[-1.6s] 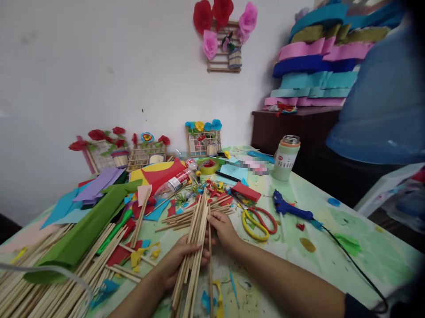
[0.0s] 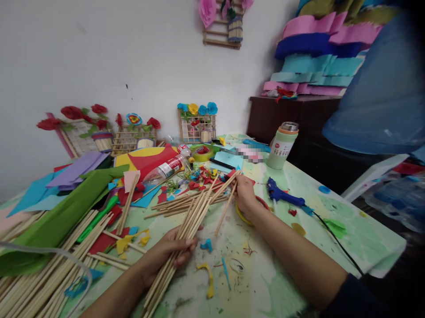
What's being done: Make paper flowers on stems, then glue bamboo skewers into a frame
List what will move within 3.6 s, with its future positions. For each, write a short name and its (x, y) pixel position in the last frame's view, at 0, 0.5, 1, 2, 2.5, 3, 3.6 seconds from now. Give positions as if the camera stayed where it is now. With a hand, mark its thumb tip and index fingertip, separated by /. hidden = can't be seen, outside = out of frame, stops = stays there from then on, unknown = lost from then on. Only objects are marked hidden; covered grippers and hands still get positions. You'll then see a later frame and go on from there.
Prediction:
large bundle of bamboo skewers: (182, 240) (163, 231) (170, 234) (171, 241) (158, 234) (159, 236) (147, 233)
small bunch of bamboo skewers: (220, 213) (224, 204) (214, 212) (219, 211) (222, 206) (221, 206) (221, 212)
left hand: (194, 241)/(201, 230) (176, 219)/(174, 214) (189, 228)/(185, 220) (189, 233)/(190, 224) (177, 217)/(172, 211) (180, 220)/(173, 214) (156, 211)/(156, 209)

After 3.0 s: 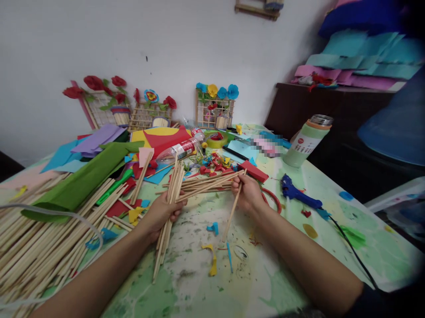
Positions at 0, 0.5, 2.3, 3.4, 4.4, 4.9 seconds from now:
large bundle of bamboo skewers: (169, 212) (158, 207) (103, 173) (193, 222) (187, 213) (191, 213)
small bunch of bamboo skewers: (231, 194) (231, 200) (260, 186) (227, 175) (265, 171) (235, 169)
left hand: (189, 201)/(182, 194) (168, 188)/(167, 186) (163, 188)/(155, 186) (205, 222)/(204, 210) (201, 214)/(195, 213) (200, 215)/(199, 207)
right hand: (237, 172)/(240, 177) (229, 181)/(230, 182) (254, 179)/(241, 183) (215, 185)/(218, 192) (272, 161)/(270, 163) (220, 183)/(221, 186)

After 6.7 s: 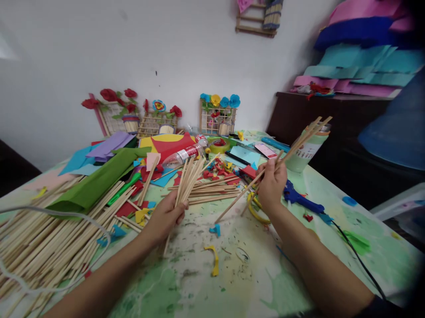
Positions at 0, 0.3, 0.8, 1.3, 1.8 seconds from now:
large bundle of bamboo skewers: (181, 196) (164, 184) (117, 198) (116, 202) (115, 206)
small bunch of bamboo skewers: (274, 168) (247, 179) (246, 177) (246, 179) (247, 182)
left hand: (190, 202)/(190, 202) (171, 187)/(172, 184) (117, 195)/(118, 197) unknown
right hand: (269, 161)/(266, 168) (244, 174)/(242, 181) stops

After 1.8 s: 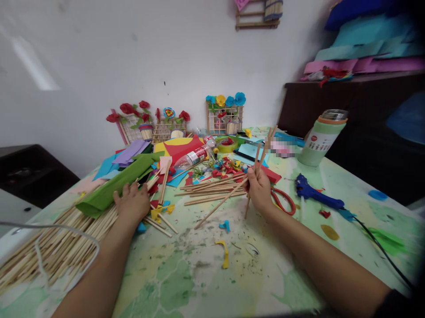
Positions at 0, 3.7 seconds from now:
small bunch of bamboo skewers: (252, 178) (187, 223)
right hand: (249, 169)/(249, 178) (220, 223)/(221, 221)

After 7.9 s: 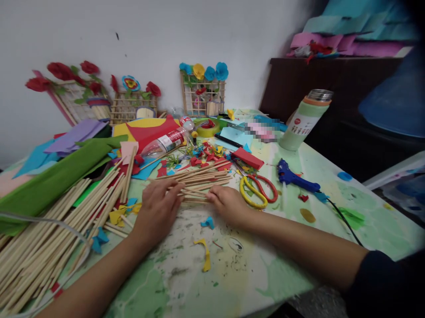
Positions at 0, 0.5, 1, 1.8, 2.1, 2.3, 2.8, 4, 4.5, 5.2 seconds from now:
small bunch of bamboo skewers: (191, 194) (188, 183) (180, 196) (157, 212) (161, 213) (169, 211) (175, 246) (166, 229) (173, 240) (182, 259)
left hand: (180, 198)/(182, 188) (185, 198)/(185, 193) (167, 184)/(174, 186) (167, 195)/(161, 210) (175, 213)/(181, 220) (186, 210)/(195, 210) (191, 206)/(197, 211) (176, 193)/(180, 194) (192, 204)/(196, 207) (206, 217)/(212, 225)
right hand: (208, 195)/(211, 201) (213, 188)/(215, 196) (202, 211)/(206, 217) (228, 169)/(229, 173) (237, 162)/(238, 164) (240, 159)/(242, 160) (209, 190)/(214, 192) (196, 234)/(194, 207) (204, 207)/(200, 197) (203, 201)/(198, 197)

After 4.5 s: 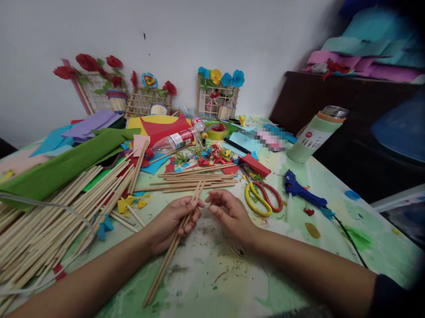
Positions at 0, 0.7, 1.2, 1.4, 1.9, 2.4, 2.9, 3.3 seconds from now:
small bunch of bamboo skewers: (178, 237) (185, 256) (186, 239) (180, 228) (180, 228) (179, 225) stops
left hand: (199, 203)/(203, 207) (212, 218)/(217, 226) (204, 206)/(209, 214) (188, 193)/(191, 197) (180, 189)/(184, 192) (182, 188)/(185, 191) (184, 189)/(184, 191) (184, 189)/(183, 195)
right hand: (212, 208)/(208, 197) (211, 201)/(205, 197) (215, 191)/(213, 185) (197, 232)/(202, 191) (176, 301)/(172, 232) (175, 298)/(174, 229) stops

